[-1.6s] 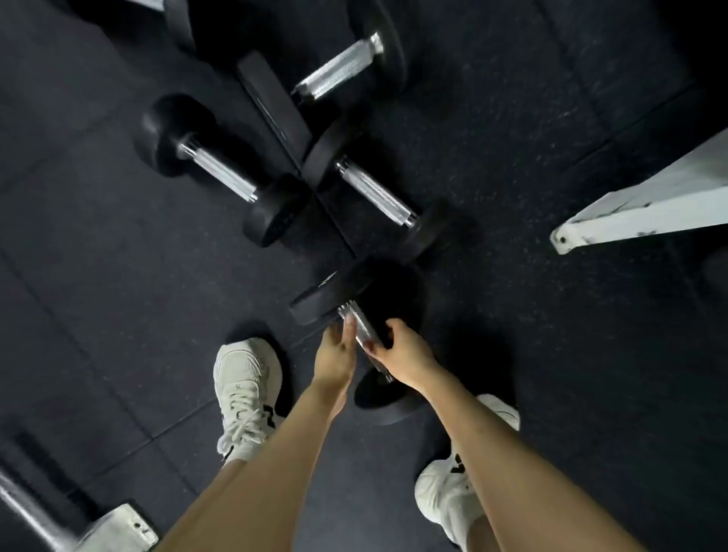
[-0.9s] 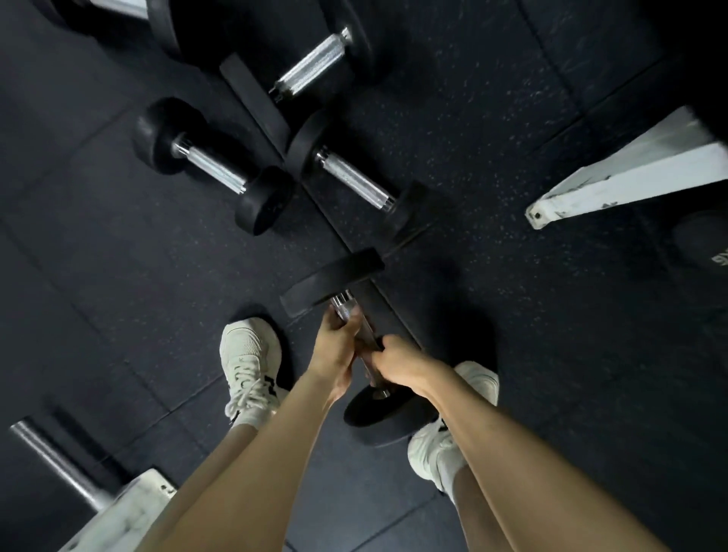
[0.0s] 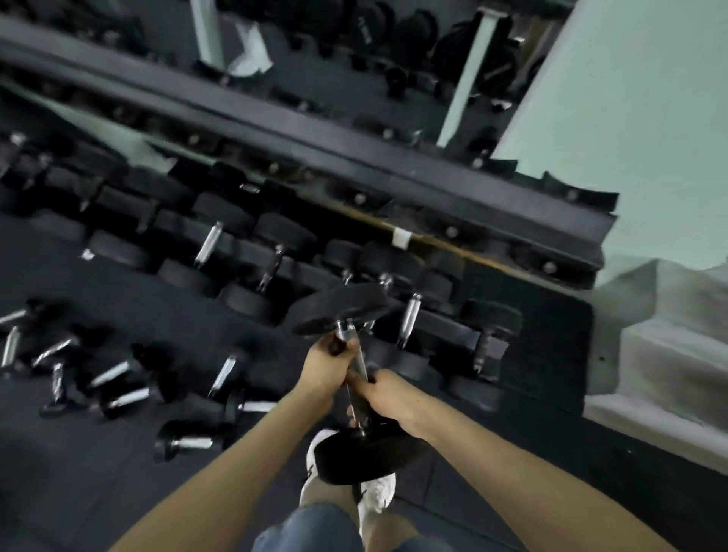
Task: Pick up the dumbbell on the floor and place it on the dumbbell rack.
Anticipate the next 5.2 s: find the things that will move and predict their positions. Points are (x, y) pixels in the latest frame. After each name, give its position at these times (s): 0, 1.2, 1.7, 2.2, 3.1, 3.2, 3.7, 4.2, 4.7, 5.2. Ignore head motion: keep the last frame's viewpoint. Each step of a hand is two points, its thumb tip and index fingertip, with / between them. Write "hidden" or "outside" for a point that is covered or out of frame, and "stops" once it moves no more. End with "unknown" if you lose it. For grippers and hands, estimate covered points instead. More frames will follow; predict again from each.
black dumbbell with chrome handle: (356, 381) (581, 220) (572, 229) (585, 215) hidden hidden hidden hidden hidden hidden
black dumbbell with chrome handle: (262, 406) (262, 406) (262, 406) (262, 406) (262, 406) (262, 406) (262, 406) (262, 406) (257, 407) (231, 421)
left hand: (356, 342)/(357, 341) (592, 191)/(589, 196) (587, 197)/(576, 206) (547, 194)/(535, 203) (154, 525)/(164, 524) (150, 521)/(160, 522) (192, 438)/(200, 443) (244, 401)/(251, 403) (251, 402)/(252, 402) (229, 406)/(230, 406)
right hand: (344, 368)/(347, 400) (586, 201)/(574, 220) (579, 208)/(564, 229) (585, 197)/(598, 213) (246, 489)/(260, 482) (229, 486)/(245, 478) (226, 416)/(241, 411) (253, 402)/(265, 390) (260, 412)/(268, 412) (229, 430)/(241, 433)

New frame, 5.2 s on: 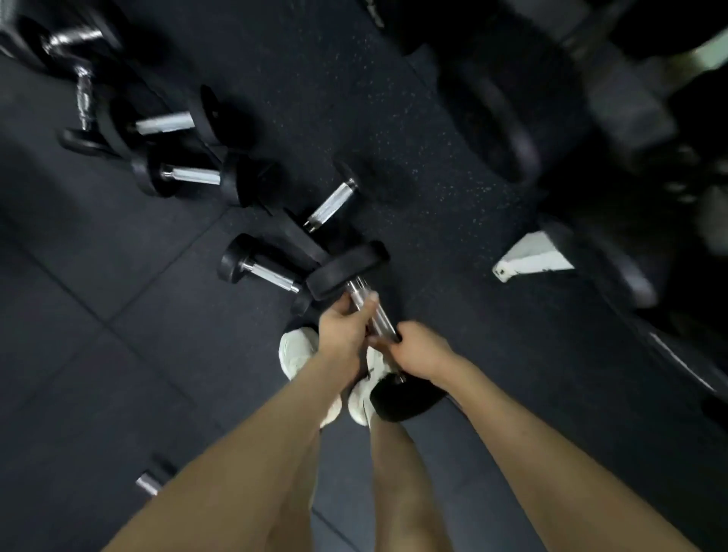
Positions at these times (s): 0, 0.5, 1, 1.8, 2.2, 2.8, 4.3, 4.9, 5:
black dumbbell with chrome handle: (271, 277) (271, 277) hidden hidden hidden hidden (260, 272) (256, 283) (247, 291)

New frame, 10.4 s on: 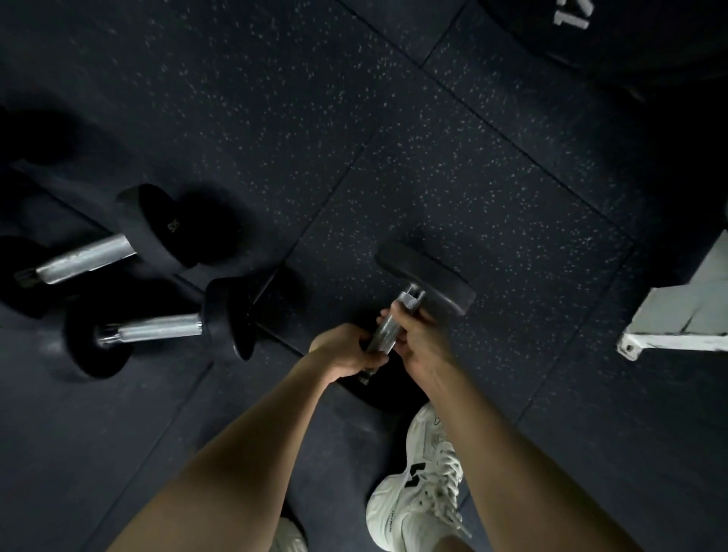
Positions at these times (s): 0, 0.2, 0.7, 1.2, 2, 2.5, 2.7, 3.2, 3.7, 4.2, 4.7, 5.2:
large black dumbbell with chrome handle: (390, 328) (391, 358) hidden hidden hidden hidden hidden hidden hidden hidden hidden hidden
left hand: (388, 355)/(374, 353) (390, 390)/(379, 385) unknown
right hand: (389, 306)/(389, 303) (387, 331)/(387, 328) unknown

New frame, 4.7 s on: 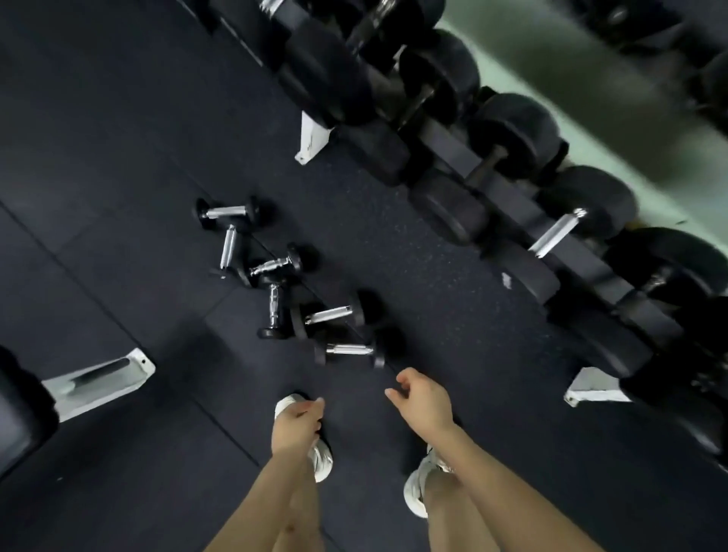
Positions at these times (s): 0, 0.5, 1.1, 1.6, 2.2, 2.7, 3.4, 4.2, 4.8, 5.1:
black dumbbell with chrome handle: (350, 349) (350, 349) (348, 350) (373, 360) (613, 259) outside outside outside stops
left hand: (322, 409)/(325, 419) (333, 359)/(337, 361) (341, 345)/(346, 348) (372, 346)/(369, 348) (642, 214)/(624, 211) outside outside outside (454, 151)/(462, 161) (279, 239)/(282, 253)
right hand: (385, 389)/(396, 379) (353, 358)/(358, 345) (353, 351)/(356, 345) (379, 374)/(387, 371) (587, 287)/(583, 278) outside outside outside (555, 196)/(545, 195) (397, 266)/(399, 268)

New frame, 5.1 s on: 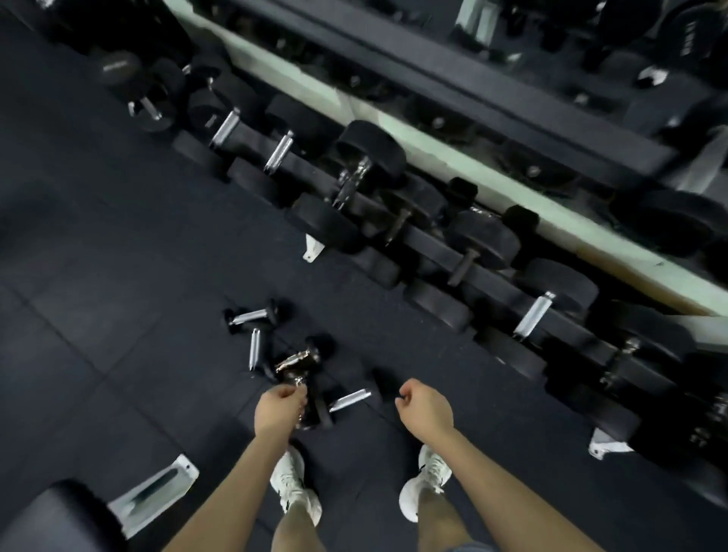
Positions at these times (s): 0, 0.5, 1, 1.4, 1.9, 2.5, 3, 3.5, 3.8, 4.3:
black dumbbell with chrome handle: (349, 399) (349, 399) (345, 400) (351, 403) (344, 397) (328, 321) (468, 164) (569, 106) (573, 122) (576, 118)
left hand: (306, 387)/(309, 400) (304, 415)/(304, 422) (338, 400)/(349, 406) (338, 398)/(345, 401) (339, 382)/(337, 388) (343, 284)/(338, 293) (500, 135)/(492, 135) (608, 79)/(594, 86) (611, 98)/(595, 104) (602, 84)/(582, 94)
right hand: (397, 395)/(400, 392) (343, 400)/(350, 390) (352, 402)/(351, 389) (353, 403)/(356, 395) (344, 407)/(356, 404) (310, 329)/(322, 347) (451, 157)/(452, 185) (555, 101)/(553, 109) (565, 115)/(558, 122) (569, 110)/(571, 126)

